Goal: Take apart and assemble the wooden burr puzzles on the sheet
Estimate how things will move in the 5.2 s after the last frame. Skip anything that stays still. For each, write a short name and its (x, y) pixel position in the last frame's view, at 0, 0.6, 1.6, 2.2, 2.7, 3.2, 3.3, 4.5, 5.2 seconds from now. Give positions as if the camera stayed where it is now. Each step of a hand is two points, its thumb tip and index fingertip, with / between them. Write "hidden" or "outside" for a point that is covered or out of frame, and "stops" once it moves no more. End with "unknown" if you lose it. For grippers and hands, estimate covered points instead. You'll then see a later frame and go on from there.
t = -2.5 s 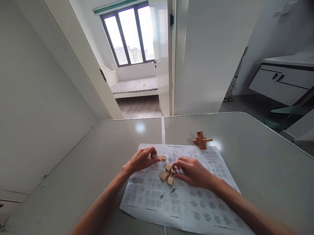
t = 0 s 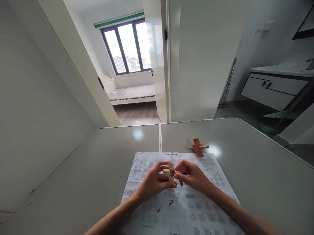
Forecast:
light wooden burr puzzle: (171, 171) (171, 171) (171, 176) (170, 176) (170, 176) (170, 177) (169, 177) (167, 172) (168, 176)
left hand: (177, 188)/(171, 165) (172, 178)/(171, 166) (170, 180)/(170, 171) (176, 190)/(170, 171) (175, 192)/(170, 173) (172, 182)/(170, 173) (169, 176)/(170, 173) (164, 170)/(169, 173) (165, 168)/(168, 174)
right hand: (173, 175)/(177, 173) (174, 176)/(176, 171) (172, 181)/(170, 169) (173, 179)/(171, 171) (174, 179)/(181, 177) (173, 172)/(179, 173) (173, 173)/(178, 174) (170, 173)/(177, 179) (171, 170)/(170, 172)

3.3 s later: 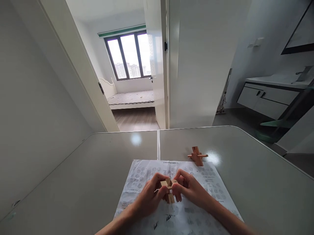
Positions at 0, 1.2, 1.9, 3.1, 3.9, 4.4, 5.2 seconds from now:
light wooden burr puzzle: (168, 189) (165, 183) (167, 188) (168, 187) (156, 168) (157, 168) (162, 175)
light notched wooden piece: (164, 185) hidden hidden (165, 182) (155, 167) (154, 168) (159, 172)
light notched wooden piece: hidden hidden hidden (160, 194) (163, 189) (168, 172) (168, 174)
left hand: (167, 187)/(168, 184) (163, 180)/(168, 184) (164, 179)/(167, 185) (176, 202)/(170, 182) (162, 173)/(157, 164) (164, 177)/(157, 165) (170, 187)/(163, 169)
right hand: (172, 184)/(177, 185) (168, 184)/(176, 191) (170, 181)/(168, 183) (172, 174)/(168, 178) (169, 189)/(165, 187) (176, 172)/(171, 172) (172, 178)/(167, 175)

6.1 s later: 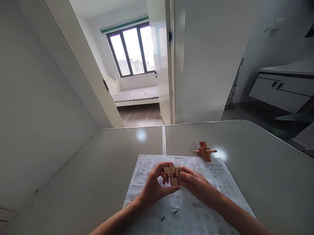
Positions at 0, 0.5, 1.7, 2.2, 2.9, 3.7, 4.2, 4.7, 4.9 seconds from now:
light wooden burr puzzle: (173, 175) (176, 177) (174, 178) (174, 181) (188, 161) (197, 157) stops
left hand: (179, 188)/(172, 167) (182, 196)/(177, 169) (180, 197)/(178, 173) (182, 200)/(177, 172) (173, 174)/(171, 163) (171, 171)/(171, 167) (170, 171)/(171, 168) (171, 174)/(173, 174) (171, 174)/(173, 175)
right hand: (180, 172)/(171, 169) (178, 178)/(172, 171) (179, 179)/(180, 191) (179, 175)/(189, 194) (186, 163)/(185, 167) (193, 158)/(192, 163) (191, 159)/(189, 165) (178, 176)/(180, 181) (178, 177)/(180, 182)

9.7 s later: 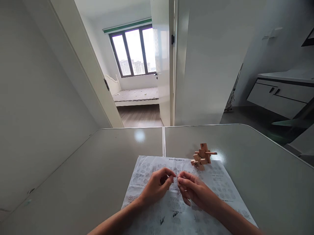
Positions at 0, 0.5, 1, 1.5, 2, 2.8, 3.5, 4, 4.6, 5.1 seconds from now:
dark wooden cross puzzle: (205, 152) (205, 152) (205, 152) (203, 150) (206, 148) (199, 153) (180, 173) (174, 183) (173, 180) (173, 179)
left hand: (173, 177)/(176, 179) (173, 178)/(175, 179) (173, 179)/(176, 179) (172, 179)/(175, 180) (172, 179)/(175, 180) (172, 179)/(175, 181) (181, 202)/(175, 165) (178, 219)/(178, 166) (178, 210)/(177, 167) (178, 207)/(176, 166)
right hand: (180, 178)/(181, 183) (204, 159)/(206, 177) (215, 148)/(220, 163) (210, 150)/(215, 158) (209, 150)/(212, 157) (195, 163)/(193, 171) (185, 182)/(182, 187) (181, 188)/(182, 196) (182, 184)/(182, 192) (181, 184)/(183, 191)

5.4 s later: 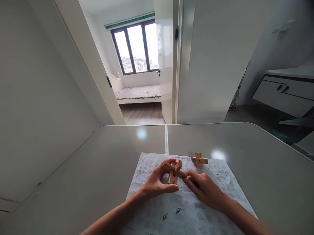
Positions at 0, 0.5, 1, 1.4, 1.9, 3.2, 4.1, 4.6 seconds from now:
dark wooden cross puzzle: (175, 172) (174, 172) (174, 174) (174, 174) (174, 173) (165, 164) (166, 164) (168, 166)
dark slotted wooden plank: (178, 166) (183, 172) (185, 174) (185, 174) (185, 174) (193, 196) (208, 191) (203, 183)
left hand: (179, 192)/(177, 161) (179, 187)/(176, 161) (182, 194)/(179, 163) (182, 194)/(179, 163) (183, 195)/(179, 163) (164, 167)/(169, 156) (165, 173)/(170, 157) (167, 177)/(171, 159)
right hand: (184, 180)/(184, 184) (184, 179)/(183, 181) (183, 179)/(181, 175) (183, 179)/(180, 175) (183, 179)/(180, 176) (188, 168)/(189, 180) (192, 165)/(201, 180) (188, 165)/(192, 174)

